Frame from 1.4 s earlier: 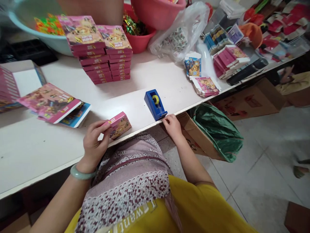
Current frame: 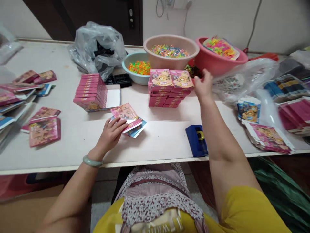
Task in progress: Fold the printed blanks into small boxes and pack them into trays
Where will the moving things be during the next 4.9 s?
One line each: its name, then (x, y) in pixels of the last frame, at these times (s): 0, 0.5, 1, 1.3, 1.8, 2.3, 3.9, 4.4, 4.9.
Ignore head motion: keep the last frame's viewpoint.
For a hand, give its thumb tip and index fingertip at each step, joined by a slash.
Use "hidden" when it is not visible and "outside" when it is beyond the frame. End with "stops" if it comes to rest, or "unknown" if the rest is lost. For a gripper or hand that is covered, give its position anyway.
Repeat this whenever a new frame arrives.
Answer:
pink printed box: (126, 117) (154, 147) (161, 154) (161, 156) (161, 157) (164, 149) (163, 67) (162, 75) (162, 75)
blue printed box: (136, 129) (136, 129) (136, 129) (136, 129) (136, 129) (136, 129) (132, 123) (126, 117) (156, 146)
blue printed box: hidden hidden hidden hidden hidden hidden hidden (128, 122) (154, 134)
left hand: (120, 130)/(128, 124) (141, 145)/(140, 140) (152, 152)/(154, 146) (157, 152)/(157, 150) (152, 159)/(157, 157) (156, 152)/(159, 149) (134, 140)/(130, 118) (118, 129)/(118, 119) (146, 130)/(145, 125)

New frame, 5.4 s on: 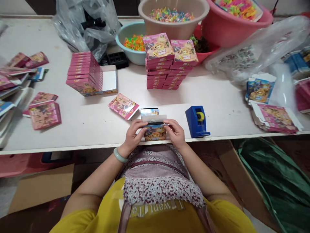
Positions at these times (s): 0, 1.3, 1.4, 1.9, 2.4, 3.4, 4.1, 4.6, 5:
blue printed box: (155, 131) (156, 133) (156, 133) (162, 128) (162, 130) (170, 105) (173, 105) stops
blue printed box: (150, 113) (150, 113) (150, 113) (150, 113) (150, 113) (151, 119) (154, 128) (151, 131) (151, 134)
left hand: (146, 128)/(149, 124) (146, 136)/(153, 133) (149, 136)/(153, 131) (153, 130)/(157, 127) (156, 130)/(159, 127) (148, 125)/(145, 115) (145, 128)/(147, 120) (144, 125)/(144, 118) (147, 127)/(147, 127)
right hand: (166, 125)/(163, 121) (167, 136)/(161, 133) (165, 133)/(161, 131) (206, 130)/(206, 130) (202, 137)/(200, 140) (172, 106)/(172, 98) (164, 123)/(164, 117) (160, 124)/(160, 117) (157, 127)/(159, 126)

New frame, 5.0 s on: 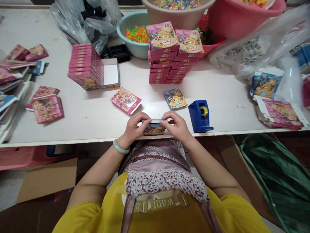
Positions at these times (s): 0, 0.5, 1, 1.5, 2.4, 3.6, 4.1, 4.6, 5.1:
blue printed box: (155, 127) (154, 128) (160, 123) (160, 125) (172, 97) (175, 96) stops
pink printed box: (126, 100) (126, 100) (126, 100) (126, 100) (127, 100) (150, 126) (149, 129) (150, 128) (152, 128)
left hand: (150, 121)/(150, 121) (146, 129)/(152, 126) (154, 123)/(156, 120) (156, 124)/(158, 121) (137, 116)/(133, 108) (144, 126)/(145, 123) (140, 132)/(145, 126) (145, 130)/(145, 121) (143, 128)/(145, 123)
right hand: (160, 121)/(162, 121) (161, 128)/(159, 127) (208, 125)/(208, 125) (199, 132)/(196, 134) (179, 93)/(178, 85) (155, 125)/(156, 123) (157, 130)/(153, 128) (158, 127)/(154, 122) (161, 129)/(157, 123)

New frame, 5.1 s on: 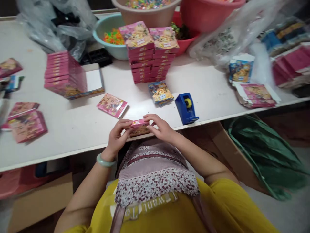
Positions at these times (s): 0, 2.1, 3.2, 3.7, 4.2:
pink printed box: (139, 127) hidden (163, 32) stops
pink printed box: (112, 105) (111, 105) (132, 126) (131, 129) (132, 129)
left hand: (131, 128)/(131, 124) (117, 116)/(118, 107) (126, 123)/(125, 117) (129, 123)/(128, 123) (127, 134)/(130, 129)

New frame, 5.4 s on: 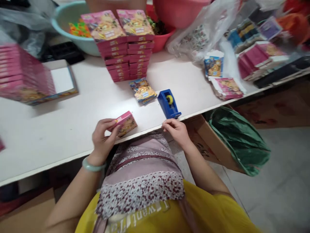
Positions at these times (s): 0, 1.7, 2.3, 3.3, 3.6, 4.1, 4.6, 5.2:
blue printed box: (144, 97) (134, 99) (86, 113) (31, 82) (38, 87) (39, 92) (36, 85) (36, 85)
blue printed box: (143, 91) (133, 93) (95, 119) (43, 89) (48, 93) (50, 97) (36, 93) (36, 93)
pink printed box: (124, 124) (133, 23) stops
right hand: (162, 123)/(162, 125) (133, 94)/(137, 86) (90, 110)/(78, 102) (43, 83)/(23, 71) (42, 87)/(26, 76) (31, 92)/(27, 75) (41, 142)/(42, 144) (2, 147)/outside

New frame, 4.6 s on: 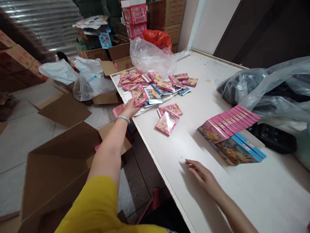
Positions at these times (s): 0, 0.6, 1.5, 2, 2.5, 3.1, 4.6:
large white tray blank: (145, 107) (145, 107) (145, 101) (154, 107) (172, 168) (204, 222) (232, 231)
pink printed box: (167, 122) (179, 111) (188, 107) stops
pink printed box: (154, 94) (171, 91) (173, 96) (173, 96) hidden hidden hidden
blue printed box: (153, 95) (153, 95) (153, 95) (161, 98) (169, 131) (164, 100) (164, 100)
right hand: (190, 166)/(185, 161) (169, 127)/(170, 119) (157, 131)/(154, 131) (165, 106)/(164, 106) (200, 178)/(199, 169) outside unknown

